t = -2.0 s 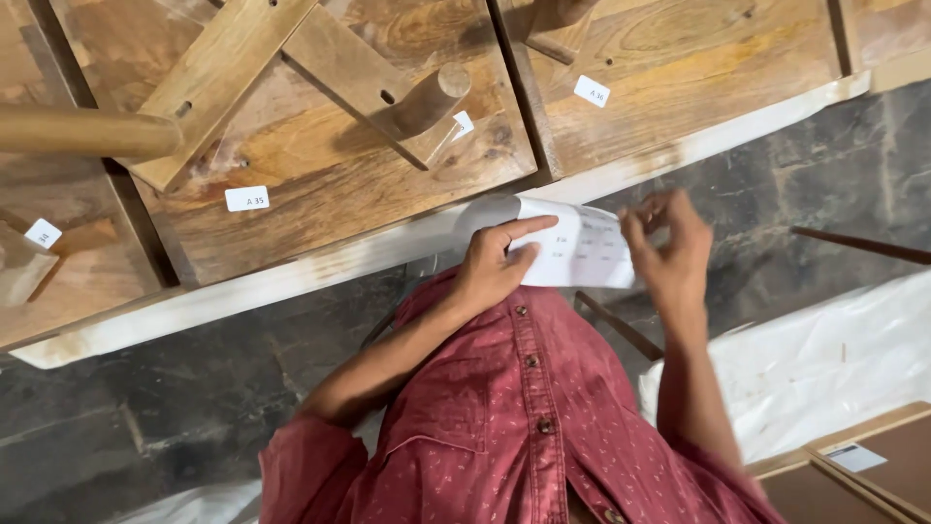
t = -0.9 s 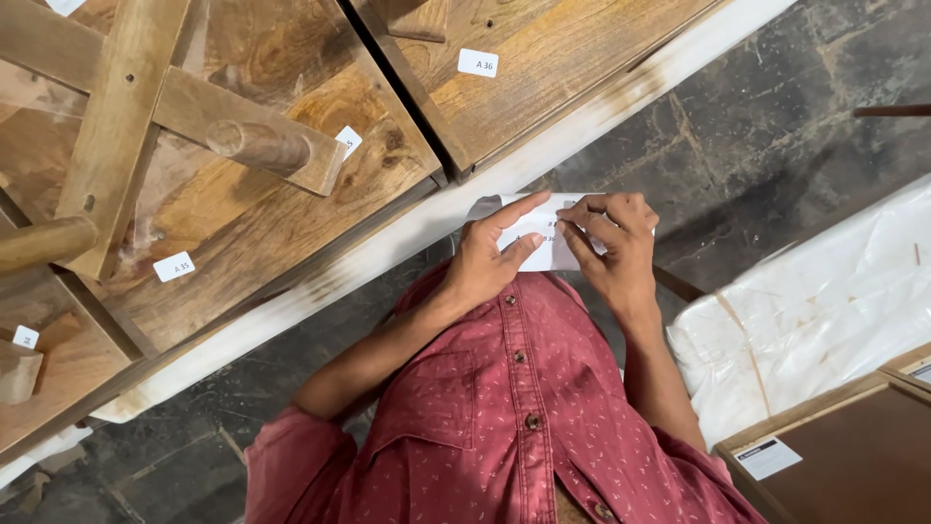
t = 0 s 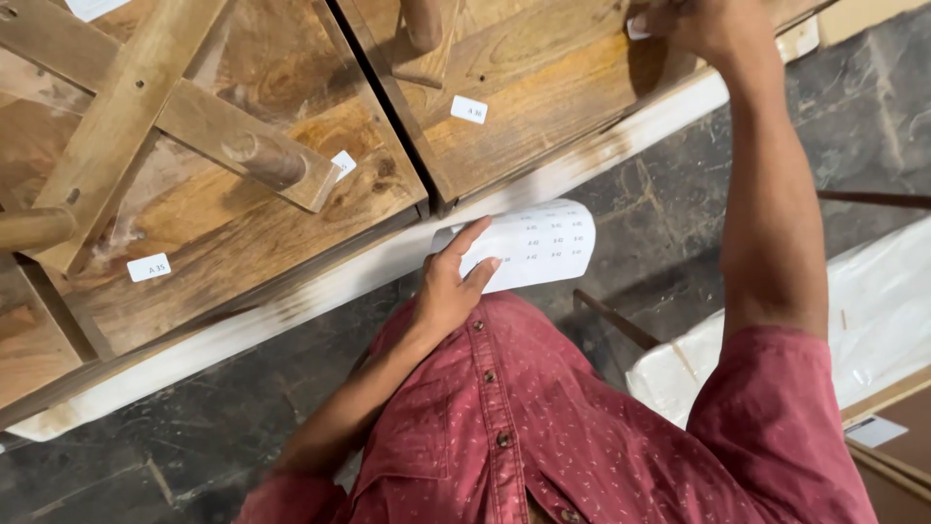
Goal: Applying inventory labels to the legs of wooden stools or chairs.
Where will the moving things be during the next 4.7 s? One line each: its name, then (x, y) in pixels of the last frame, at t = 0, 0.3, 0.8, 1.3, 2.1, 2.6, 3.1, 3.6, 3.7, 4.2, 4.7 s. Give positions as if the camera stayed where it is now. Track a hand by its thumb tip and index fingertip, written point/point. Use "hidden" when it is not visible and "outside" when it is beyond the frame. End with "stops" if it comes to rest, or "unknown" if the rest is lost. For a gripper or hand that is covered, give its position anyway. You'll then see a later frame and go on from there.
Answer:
white sheet of printed labels: (527, 245) (522, 238) (526, 241) (526, 246) (538, 267) (504, 262) (518, 272) (518, 255) (515, 263) (511, 299) (522, 291)
wooden cross base with legs: (425, 32) (425, 32) (425, 32) (425, 32) (549, 37) (540, 119) (540, 119) (540, 119) (540, 119) (581, 94) (586, 67)
small white A 36 label: (620, 83) (653, 25) (650, 33) stops
small white sticker: hidden hidden hidden hidden hidden hidden hidden (503, 297) (547, 265) hidden hidden
left hand: (497, 261)/(488, 218) (488, 256)/(477, 214) (493, 257)/(482, 214) (497, 261)/(485, 221) (510, 276)/(511, 233) (506, 288)/(516, 235) (495, 297)/(527, 245) (479, 291)/(497, 237) (482, 292)/(496, 229) (490, 290)/(501, 180) (502, 288)/(521, 184)

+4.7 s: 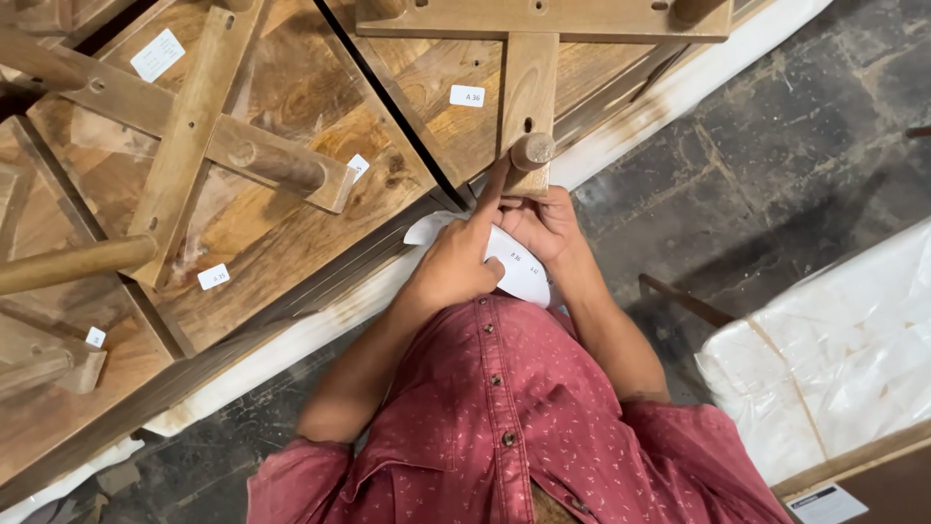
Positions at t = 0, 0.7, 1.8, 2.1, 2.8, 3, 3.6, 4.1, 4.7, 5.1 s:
white sheet of printed labels: (509, 262) (511, 253) (489, 263) (478, 269) (465, 276) (462, 278) (508, 280) (603, 254) (631, 230) (642, 214)
wooden cross base with legs: (535, 20) (523, 17) (494, 39) (483, 42) (472, 55) (469, 70) (552, 34) stops
left hand: (492, 261)/(494, 153) (485, 257)/(486, 153) (468, 265)/(476, 161) (460, 267)/(467, 166) (450, 267)/(461, 171) (448, 269)/(460, 174) (487, 289)/(495, 201) (608, 267)/(612, 228) (639, 250)/(621, 206) (631, 246)/(613, 204)
right hand: (527, 186)/(510, 171) (551, 165)/(522, 160) (534, 172)/(522, 165) (530, 183)/(524, 177) (522, 192)/(507, 176) (513, 193)/(493, 179) (568, 217)/(549, 212) (619, 265)/(616, 242) (652, 235)/(655, 213) (653, 240)/(653, 229)

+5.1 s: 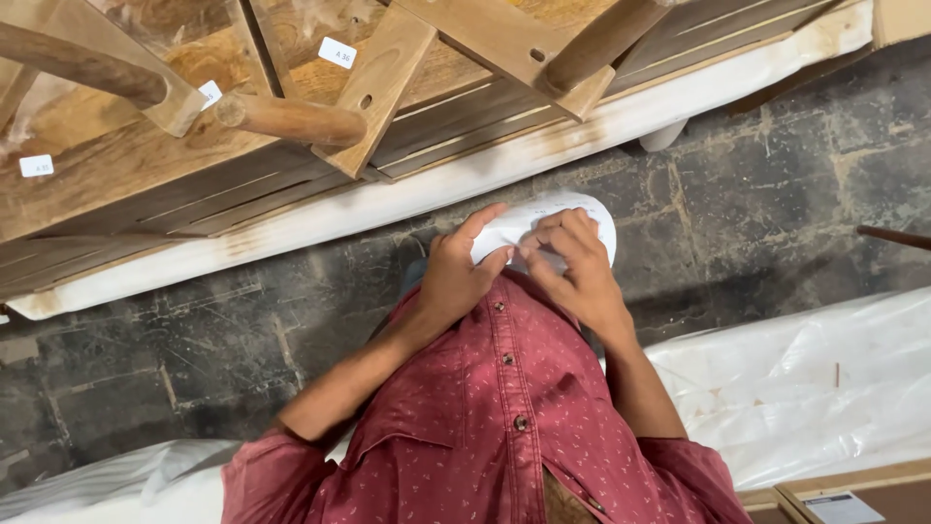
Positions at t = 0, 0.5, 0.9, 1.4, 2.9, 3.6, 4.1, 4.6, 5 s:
white sheet of printed labels: (527, 223) (511, 236) (497, 233) (491, 230) (485, 233) (466, 239) (453, 238) stops
wooden cross base with legs: (429, 9) (417, 25) (416, 27) (400, 41) (389, 44) (365, 44) (354, 46) stops
left hand: (510, 251)/(504, 206) (488, 224)/(498, 105) (474, 205)/(519, 92) (473, 204)/(511, 97) (473, 202)/(511, 99) (468, 194)/(511, 102) (459, 191)/(500, 103) stops
right hand: (530, 250)/(532, 239) (564, 127)/(548, 117) (546, 125)/(527, 105) (606, 120)/(554, 111) (583, 122)/(610, 108) (577, 154)/(605, 119) (552, 138)/(585, 103) (567, 123)/(562, 111) (554, 128)/(568, 98)

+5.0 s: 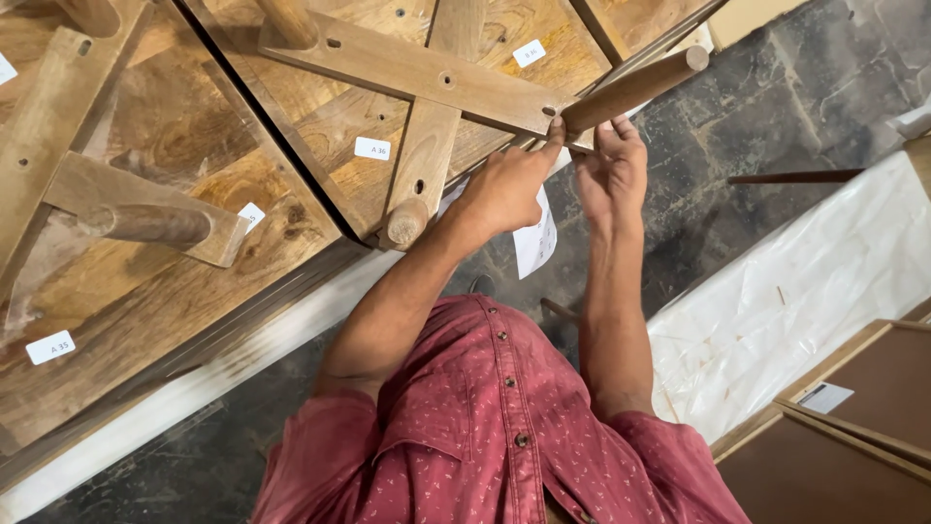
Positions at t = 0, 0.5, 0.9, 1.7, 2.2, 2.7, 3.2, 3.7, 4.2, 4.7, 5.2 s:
white sheet of printed labels: (534, 240) (541, 236) (557, 231) (603, 246) (644, 197) (586, 233) (585, 236) (641, 196) (697, 190) (700, 187) (689, 195)
wooden cross base with legs: (445, 80) (455, 74) (468, 70) (507, 28) (440, 72) hidden hidden hidden hidden hidden hidden
left hand: (525, 197)/(554, 111) (530, 197)/(561, 108) (535, 197)/(571, 105) (582, 250)/(610, 186) (623, 224)/(621, 179) (523, 291)/(541, 240) (545, 244)/(542, 153) (625, 234)/(658, 211) (679, 219)/(726, 194) (696, 213)/(722, 182) (694, 215)/(704, 177)
right hand: (602, 123)/(604, 98) (608, 132)/(618, 117) (614, 118)/(613, 104) (622, 45)/(654, 5) (657, 210)/(670, 171) (666, 205)/(713, 159) (625, 297)/(699, 243) (701, 223)/(719, 199) (732, 204)/(745, 182) (733, 181)/(746, 163) (714, 176)/(721, 155)

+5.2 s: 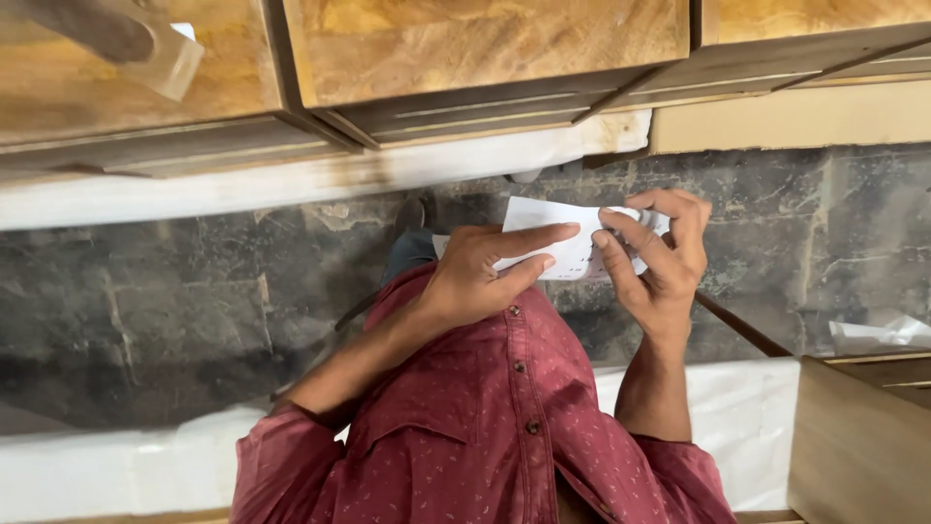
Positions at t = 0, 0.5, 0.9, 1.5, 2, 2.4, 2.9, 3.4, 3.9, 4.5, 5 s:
white sheet of printed labels: (556, 240) (512, 232) (488, 228) (489, 226) (492, 223) (504, 224) (503, 233) (515, 235) (534, 217) (529, 174) (533, 178)
left hand: (548, 262)/(572, 228) (499, 246)/(527, 211) (473, 242)/(498, 208) (466, 241)/(492, 208) (486, 237)/(509, 210) (498, 235)/(519, 209) (505, 248)/(527, 223) (495, 246)/(517, 219) (514, 235)/(532, 217) (520, 234)/(532, 214) (514, 228)/(522, 221)
right hand: (595, 236)/(608, 218) (554, 222)/(561, 210) (533, 219)/(544, 207) (535, 222)/(547, 201) (528, 239)/(534, 215) (535, 237)/(543, 217) (535, 243)/(554, 226) (555, 235)/(582, 206) (563, 234)/(582, 209) (537, 234)/(540, 218) (527, 241)/(531, 224)

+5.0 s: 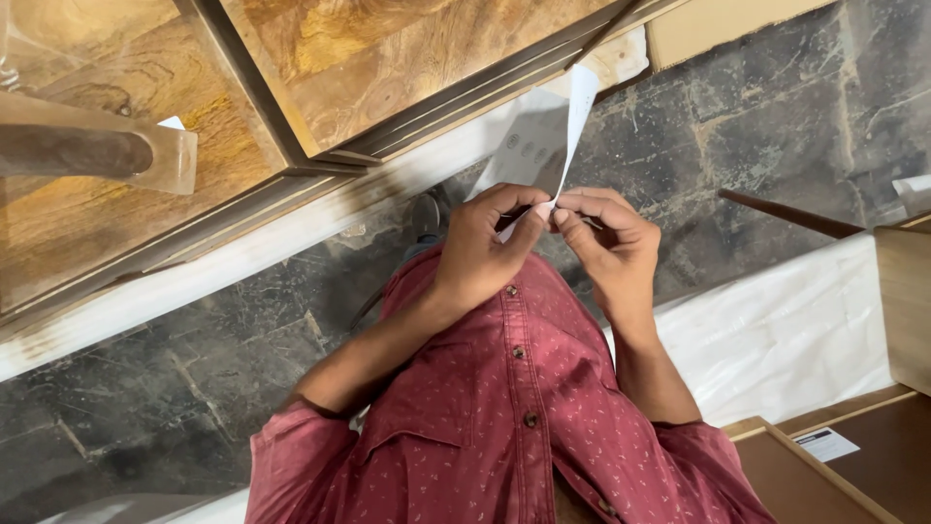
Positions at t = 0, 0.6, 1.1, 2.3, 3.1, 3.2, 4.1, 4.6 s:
white sheet of printed labels: (545, 153) (550, 159) (540, 153) (527, 206) (427, 202) (421, 200) (448, 208) (449, 185)
small white A 37 label: hidden hidden hidden hidden (51, 102) (65, 96) (107, 71) (66, 91)
left hand: (544, 211)/(549, 200) (550, 215)/(556, 206) (555, 235)/(562, 213) (487, 220)/(489, 166) (395, 221)/(379, 168) (391, 217)/(374, 166) (415, 216)/(415, 170) (418, 215)/(445, 161)
right hand: (561, 218)/(559, 200) (568, 216)/(572, 197) (568, 225)/(575, 208) (559, 222)/(501, 206) (261, 9)/outside (288, 9)/outside (298, 8)/(318, 12) (490, 160)/(502, 146)

